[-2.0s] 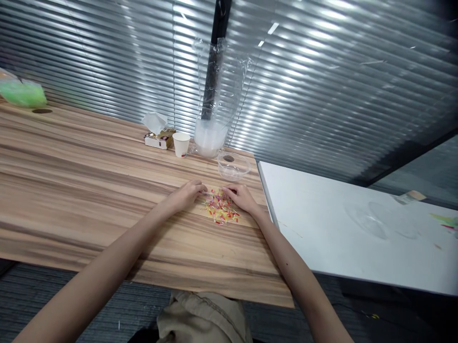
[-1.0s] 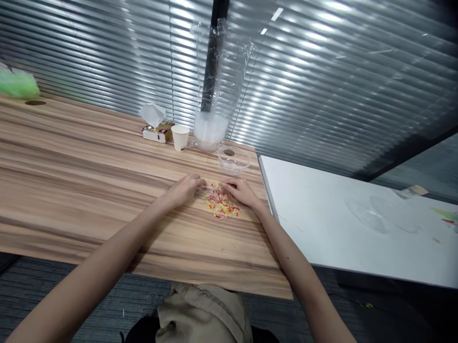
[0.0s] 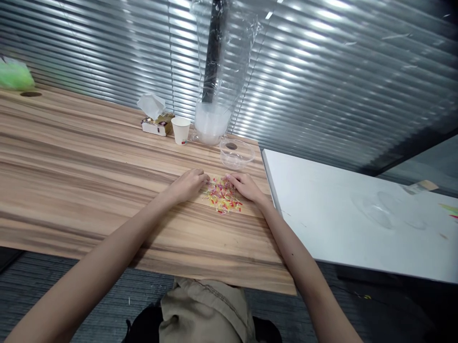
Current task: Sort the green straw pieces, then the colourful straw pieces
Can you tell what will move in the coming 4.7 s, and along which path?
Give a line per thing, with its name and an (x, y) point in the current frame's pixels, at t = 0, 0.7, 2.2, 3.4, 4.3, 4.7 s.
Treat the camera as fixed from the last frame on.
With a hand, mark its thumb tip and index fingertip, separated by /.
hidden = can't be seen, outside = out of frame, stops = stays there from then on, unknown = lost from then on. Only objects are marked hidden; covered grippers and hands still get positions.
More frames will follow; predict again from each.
left hand: (206, 184)/(208, 184) (206, 184)/(209, 184) (204, 182)/(209, 182) (199, 175)/(206, 176) (201, 173)/(207, 172) (201, 171)/(206, 171)

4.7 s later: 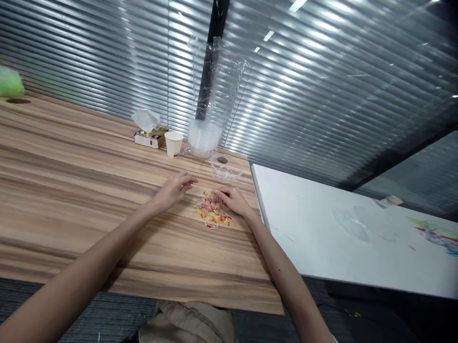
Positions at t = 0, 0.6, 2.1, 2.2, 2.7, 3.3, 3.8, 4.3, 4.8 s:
left hand: (192, 185)/(197, 185) (192, 186)/(198, 187) (196, 196)/(201, 197) (196, 197)/(201, 198) (196, 195)/(201, 197) (195, 173)/(193, 168) (201, 258)/(216, 246) (193, 237)/(209, 218) (196, 226)/(205, 214)

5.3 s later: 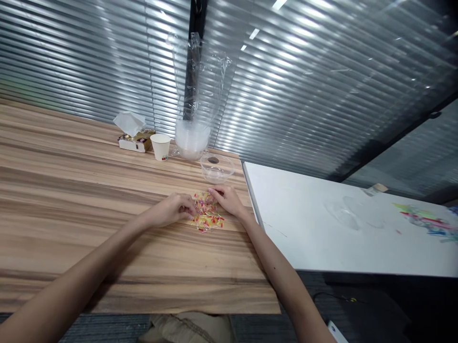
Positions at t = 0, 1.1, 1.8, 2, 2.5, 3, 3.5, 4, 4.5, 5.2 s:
red straw piece: (201, 230) (201, 230) (200, 230) (200, 231) (202, 233) (197, 248) stops
red straw piece: hidden hidden hidden hidden hidden (205, 230) (205, 232) (206, 235) (206, 234) (204, 248)
left hand: (193, 215)/(196, 219) (185, 214)/(188, 220) (188, 213)/(189, 217) (189, 213)/(189, 217) (193, 220)/(193, 224) (195, 226)/(194, 227) (192, 219)/(198, 221) (195, 211)/(201, 218) (191, 216)/(195, 219) (195, 211)/(197, 215)
right hand: (209, 190)/(207, 197) (209, 189)/(206, 194) (201, 231)/(200, 232) (201, 233)/(199, 235) (203, 232)/(202, 236) (208, 228)/(205, 232) (206, 234)/(203, 237) (206, 236)/(205, 237) (208, 234)/(208, 235) (207, 231)/(205, 233)

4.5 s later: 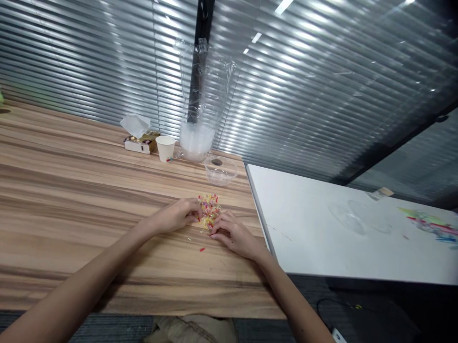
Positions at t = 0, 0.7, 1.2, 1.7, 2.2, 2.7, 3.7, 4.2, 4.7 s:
red straw piece: (210, 235) (208, 250) stops
left hand: (195, 218)/(199, 221) (199, 213)/(202, 217) (203, 227)/(206, 232) (200, 254)/(203, 252) (207, 256)/(206, 242) (205, 254)/(210, 247) stops
right hand: (212, 236)/(212, 237) (211, 233)/(209, 234) (214, 226)/(212, 227) (214, 226)/(213, 226) (215, 227)/(212, 229) (215, 229)/(211, 231) (216, 231)/(210, 235) stops

